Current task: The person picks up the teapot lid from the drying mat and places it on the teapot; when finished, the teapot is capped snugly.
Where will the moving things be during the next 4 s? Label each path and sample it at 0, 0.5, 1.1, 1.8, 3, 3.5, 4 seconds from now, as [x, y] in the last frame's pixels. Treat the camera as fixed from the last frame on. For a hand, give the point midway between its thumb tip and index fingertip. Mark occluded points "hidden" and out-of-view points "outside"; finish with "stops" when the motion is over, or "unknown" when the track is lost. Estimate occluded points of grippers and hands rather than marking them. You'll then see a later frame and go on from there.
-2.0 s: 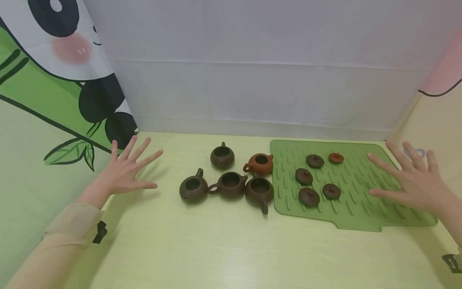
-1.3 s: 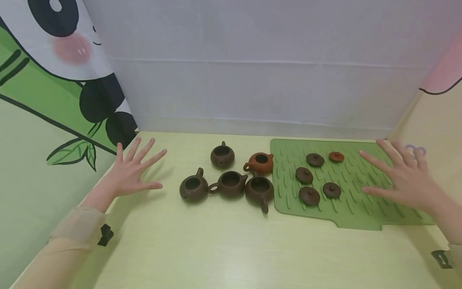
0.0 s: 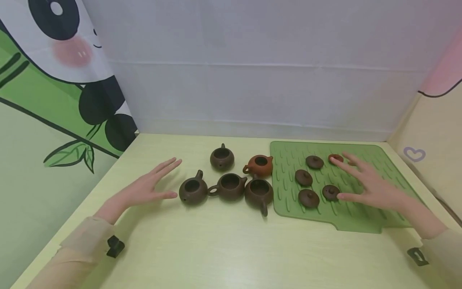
small dark brown teapot lid: [331, 193] [331, 193] [331, 193] [331, 192] [323, 182] [301, 167] [271, 167]
left hand: [173, 177] [177, 178] [179, 185] stops
right hand: [327, 178] [322, 183] [322, 190] [322, 192] [317, 180] [297, 165] [266, 165]

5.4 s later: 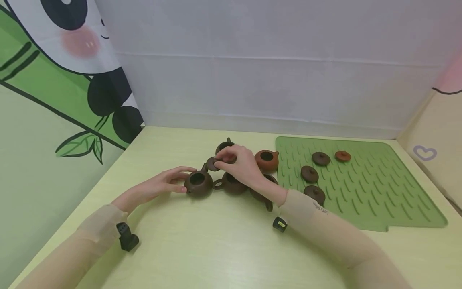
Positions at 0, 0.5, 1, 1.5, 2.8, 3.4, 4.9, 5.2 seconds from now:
small dark brown teapot lid: [214, 164] [202, 169] [197, 177] stops
left hand: [186, 179] [186, 179] [184, 180] [184, 181] [183, 181] [183, 181] [190, 159] [204, 161]
right hand: [209, 162] [197, 166] [192, 172] [191, 174] [204, 171] [245, 158] [304, 175] [306, 182]

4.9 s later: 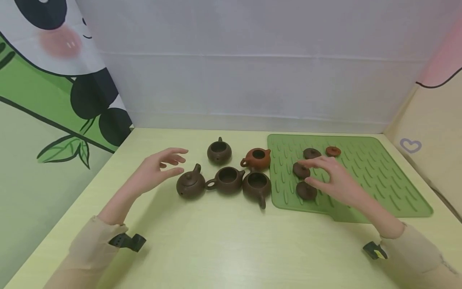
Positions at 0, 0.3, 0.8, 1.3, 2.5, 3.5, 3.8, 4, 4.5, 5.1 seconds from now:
wide dark brown teapot lid: [306, 190] [306, 190] [306, 190] [306, 191] [299, 184] [255, 175] [241, 172] [234, 172] [226, 173] [222, 180]
left hand: [181, 160] [195, 161] [207, 170] [209, 173] [209, 175] [205, 180] stops
right hand: [296, 172] [298, 179] [301, 183] [302, 186] [294, 181] [251, 171] [238, 169] [232, 169] [222, 169] [219, 174]

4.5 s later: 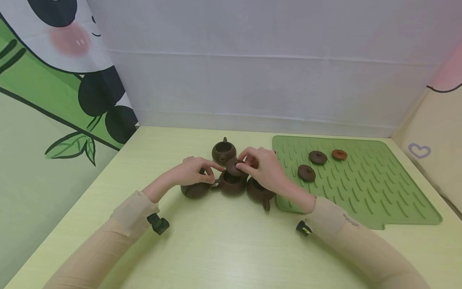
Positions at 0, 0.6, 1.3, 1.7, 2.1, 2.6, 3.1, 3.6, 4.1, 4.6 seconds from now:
wide dark brown teapot lid: [235, 167] [231, 175] [231, 177] [231, 178] [231, 178] [231, 178] [237, 178] stops
left hand: [213, 175] [214, 175] [214, 175] [214, 175] [214, 175] [213, 175] [214, 175] [225, 171] [241, 177] [246, 181]
right hand: [231, 164] [228, 169] [227, 172] [227, 173] [227, 172] [227, 172] [236, 167] [258, 158] [276, 154] [291, 156]

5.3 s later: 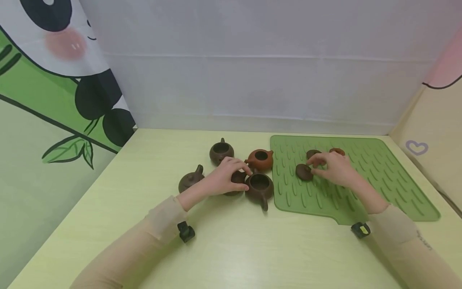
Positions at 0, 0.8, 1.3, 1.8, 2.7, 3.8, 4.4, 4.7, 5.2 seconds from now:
dark brown teapot lid: [304, 172] [303, 172] [301, 169] [294, 167] [280, 170] [261, 177] [257, 182] stops
right hand: [302, 168] [300, 169] [298, 166] [292, 163] [278, 165] [258, 173] [254, 178] stops

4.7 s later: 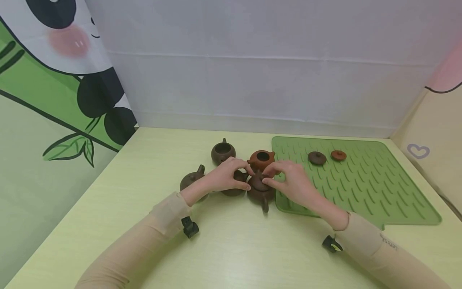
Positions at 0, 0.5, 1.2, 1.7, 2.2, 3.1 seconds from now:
left hand: [246, 182] [246, 182] [245, 180] [239, 164] [224, 146] [210, 149]

